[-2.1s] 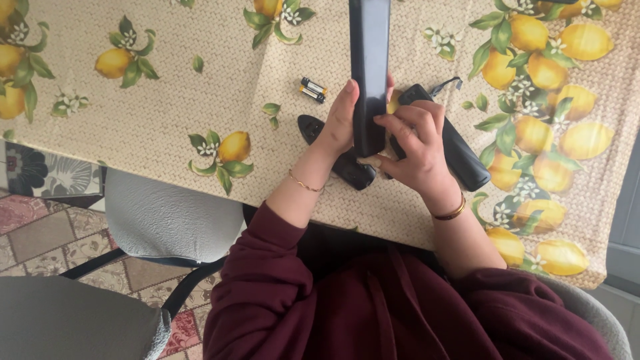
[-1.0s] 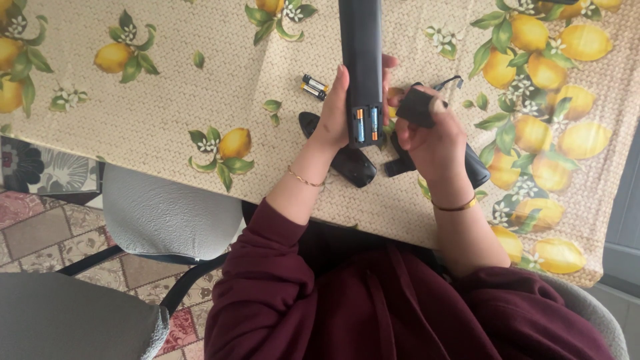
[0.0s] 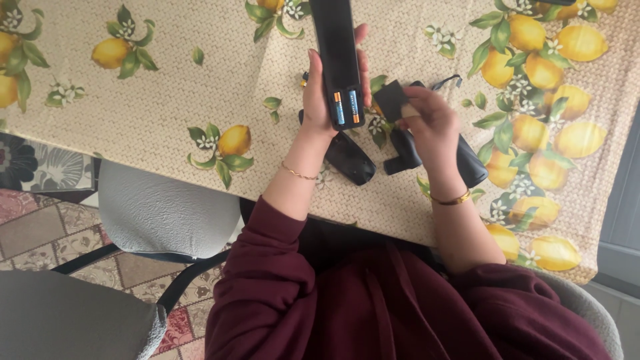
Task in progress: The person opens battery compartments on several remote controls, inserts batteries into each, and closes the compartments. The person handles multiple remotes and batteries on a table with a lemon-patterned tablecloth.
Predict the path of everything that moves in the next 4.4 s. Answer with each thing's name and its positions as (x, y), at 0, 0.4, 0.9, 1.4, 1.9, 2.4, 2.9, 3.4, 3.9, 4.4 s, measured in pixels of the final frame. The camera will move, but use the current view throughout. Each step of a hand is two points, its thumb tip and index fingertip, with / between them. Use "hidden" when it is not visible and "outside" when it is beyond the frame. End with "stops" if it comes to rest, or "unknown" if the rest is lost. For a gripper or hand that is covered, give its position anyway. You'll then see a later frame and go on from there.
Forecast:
long flat black remote: (337, 48) (343, 49) (394, 44) (407, 44) (402, 46) (367, 62) (380, 65) (393, 64) (389, 64) (369, 61)
blue and orange battery: (339, 108) (345, 108) (385, 106) (393, 104) (389, 111) (362, 131) (372, 133) (376, 136) (381, 140) (401, 133)
left hand: (312, 52)/(366, 29) (319, 52)/(373, 31) (383, 80)/(394, 82) (399, 105)/(404, 83) (395, 121)/(399, 90) (363, 85)/(397, 92) (361, 87)/(401, 98) (374, 96)/(404, 99) (371, 92)/(405, 101) (341, 74)/(398, 91)
right hand: (407, 108)/(406, 93) (420, 102)/(406, 99) (403, 113)/(401, 106) (416, 111)/(414, 101) (414, 117)/(408, 104) (389, 144)/(397, 121) (357, 155)/(376, 117) (359, 152)/(384, 123) (373, 147)/(395, 132) (397, 137)/(429, 121)

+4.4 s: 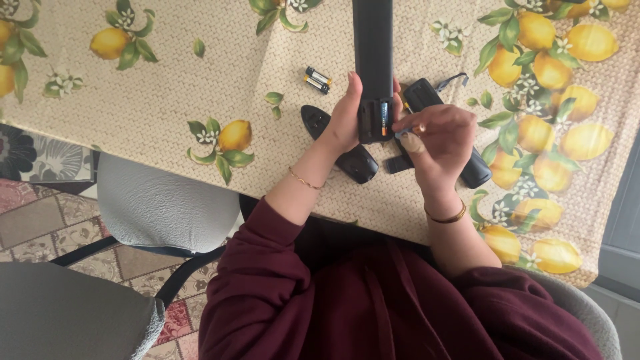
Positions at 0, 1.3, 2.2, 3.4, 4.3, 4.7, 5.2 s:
long flat black remote: (374, 56) (373, 56) (394, 56) (393, 60) (369, 76) (367, 78) (364, 76)
blue and orange battery: (405, 130) (408, 127) (391, 120) hidden (365, 110) stops
left hand: (345, 69)/(403, 87) (349, 67)/(398, 88) (379, 80)/(402, 84) (379, 73)/(400, 61) (351, 65)/(353, 46) (342, 57)/(344, 45) (275, 54)/(278, 38)
right hand: (401, 135)/(434, 119) (410, 127)/(426, 119) (394, 124)/(400, 111) (378, 119)/(386, 117) (370, 114)/(367, 96) (374, 134)/(365, 96) (398, 109)/(405, 91)

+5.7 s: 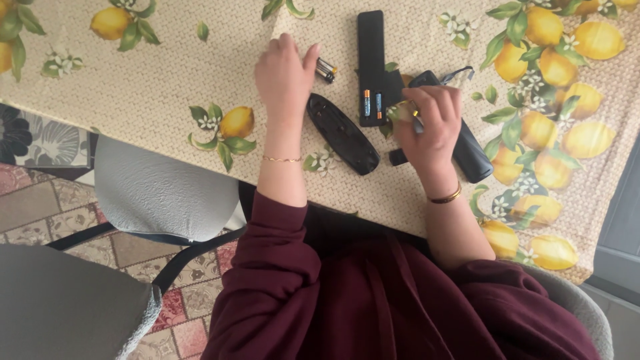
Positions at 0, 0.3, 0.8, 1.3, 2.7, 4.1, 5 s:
long flat black remote: (372, 69) (372, 69) (372, 69) (373, 70) (366, 41) stops
rounded glossy black remote: (342, 133) (342, 133) (342, 133) (342, 133) (342, 133) (339, 95) (366, 104)
silver and yellow battery: (323, 73) (324, 70) (338, 72) (337, 73) (395, 120) (412, 95) (410, 87)
silver and yellow battery: (326, 65) (325, 63) (342, 66) (342, 65) (338, 56) stops
left hand: (321, 46)/(295, 58) (343, 55)/(304, 53) (349, 78)/(331, 52) (348, 89)/(333, 40) (387, 114)/(396, 74) (336, 74)/(341, 50) (366, 55)/(381, 62)
right hand: (408, 102)/(406, 93) (407, 103)/(401, 97) (380, 110)/(383, 86) (376, 118)/(375, 97) (377, 117)/(400, 115) (413, 104)/(407, 76) (409, 98)/(422, 62)

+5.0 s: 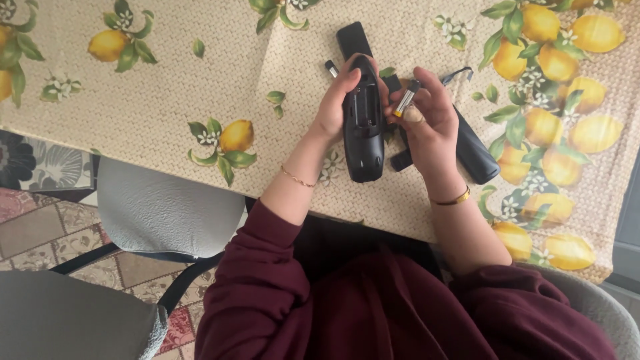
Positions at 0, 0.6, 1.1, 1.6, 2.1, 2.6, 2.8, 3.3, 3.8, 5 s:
rounded glossy black remote: (363, 119) (361, 122) (365, 126) (373, 130) (373, 130) (373, 129) (373, 128) (374, 130) (375, 127) (363, 124)
silver and yellow battery: (406, 99) (403, 108) (395, 115) (392, 118) (392, 114) (390, 117) (381, 116) (381, 121) (383, 119) (368, 111)
left hand: (361, 71)/(376, 76) (360, 75)/(375, 80) (368, 82)/(379, 88) (381, 87)/(392, 88) (382, 87)/(391, 90) (387, 89)/(391, 88) (383, 91)/(389, 86) (386, 92)/(392, 92) (384, 90)/(392, 85) (373, 78)/(385, 82)
right hand: (407, 109)/(417, 73) (399, 115)/(412, 103) (401, 111)/(416, 99) (395, 116)/(411, 105) (391, 117)/(406, 101) (385, 121)/(404, 109) (378, 124)/(393, 113) (381, 120)/(390, 117) (385, 122)/(394, 114) (364, 139)/(367, 118)

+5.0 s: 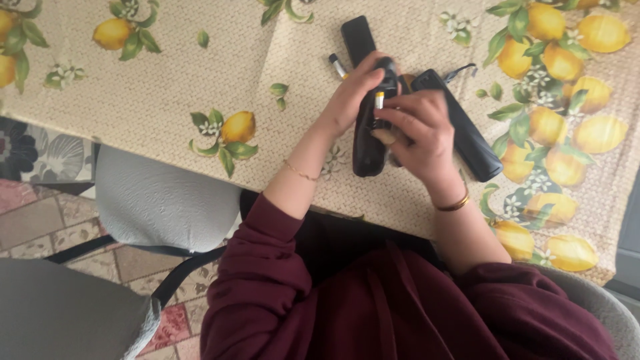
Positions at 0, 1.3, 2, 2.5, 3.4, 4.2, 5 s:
rounded glossy black remote: (373, 118) (384, 114) (387, 115) (386, 117) (385, 117) stops
silver and yellow battery: (379, 104) (390, 105) (410, 96) hidden hidden (391, 105) (386, 107)
left hand: (385, 71)/(397, 76) (390, 73)/(403, 64) (390, 74)/(404, 64) (390, 77)/(406, 64) (387, 76)/(403, 62) (387, 72)/(403, 66) (383, 69)/(398, 62)
right hand: (374, 132)/(378, 111) (387, 121)/(402, 102) (407, 103)/(419, 86) (388, 107)/(399, 100) (391, 103)/(398, 99) (389, 115)/(399, 102) (386, 107)/(393, 108)

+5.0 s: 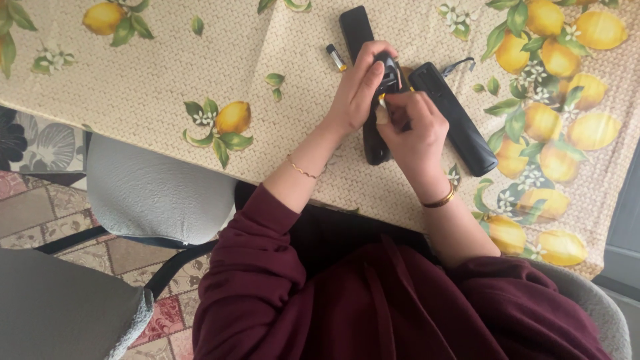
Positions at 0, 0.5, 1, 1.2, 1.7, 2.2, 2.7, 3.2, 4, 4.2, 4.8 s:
rounded glossy black remote: (379, 109) (375, 103) (374, 110) (377, 107) (388, 92) (388, 91) (378, 95) (372, 103) (376, 107) (375, 103) (332, 73)
silver and yellow battery: (382, 103) (378, 92) (376, 98) (375, 95) (387, 82) (386, 81) (374, 84) (368, 89) (373, 91) (371, 88) (316, 60)
left hand: (380, 65)/(395, 58) (372, 53)/(388, 51) (376, 61)/(393, 63) (372, 56)/(391, 58) (385, 72)/(396, 35) (397, 83)/(400, 62) (388, 79)/(393, 56) (379, 96)/(394, 65) (386, 100)/(386, 59) (383, 96)/(386, 58) (312, 32)/(322, 18)
right hand: (383, 103)/(389, 104) (378, 114)/(377, 94) (371, 122)/(373, 103) (389, 102)/(380, 95) (387, 105)/(396, 90) (390, 104)/(398, 86) (387, 109)/(389, 76) (376, 118)/(387, 85) (385, 109)/(386, 82) (379, 110)/(384, 83) (426, 81)/(403, 74)

